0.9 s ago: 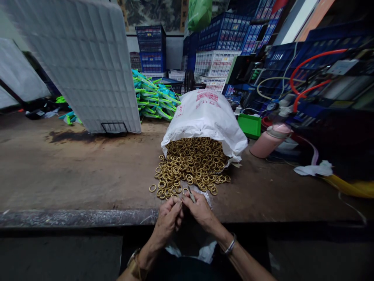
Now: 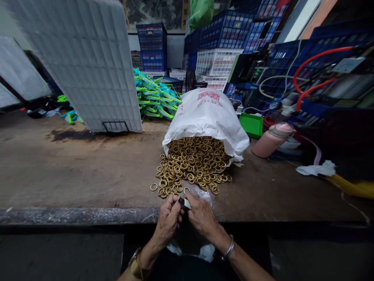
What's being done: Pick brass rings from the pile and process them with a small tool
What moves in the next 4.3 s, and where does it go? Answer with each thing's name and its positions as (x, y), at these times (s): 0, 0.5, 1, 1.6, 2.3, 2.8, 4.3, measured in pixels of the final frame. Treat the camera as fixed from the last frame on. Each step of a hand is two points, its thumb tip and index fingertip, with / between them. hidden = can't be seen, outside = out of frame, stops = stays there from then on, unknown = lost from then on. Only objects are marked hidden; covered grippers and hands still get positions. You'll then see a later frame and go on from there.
small trimming knife: (185, 203) (191, 192) (189, 189) (194, 196) (193, 194) (186, 204) (190, 189)
handful of brass rings: (177, 205) (177, 222) (173, 219) (174, 204) (177, 204) (176, 202) (171, 207)
brass ring: (187, 190) (187, 190) (185, 195) (181, 201) hidden hidden hidden
left hand: (182, 198)/(180, 205) (181, 204)/(184, 213) (176, 201)/(178, 206) (181, 200)/(181, 206) (181, 201)/(182, 210) (181, 200)/(180, 208) (175, 192)/(176, 191)
right hand: (192, 210)/(184, 205) (193, 193)/(189, 192) (190, 191)/(189, 190) (183, 198)/(186, 201) (185, 194)/(187, 203) (191, 210)/(184, 208) (193, 193)/(186, 188)

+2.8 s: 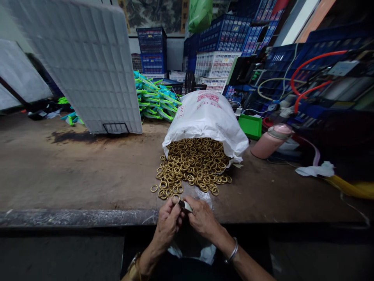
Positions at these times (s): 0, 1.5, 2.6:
small trimming knife: (186, 205) (191, 190) (193, 191)
left hand: (182, 202)/(180, 209) (175, 193)/(176, 193) (182, 194)/(181, 202)
right hand: (191, 211)/(184, 209) (193, 194)/(186, 190) (184, 190)/(185, 195)

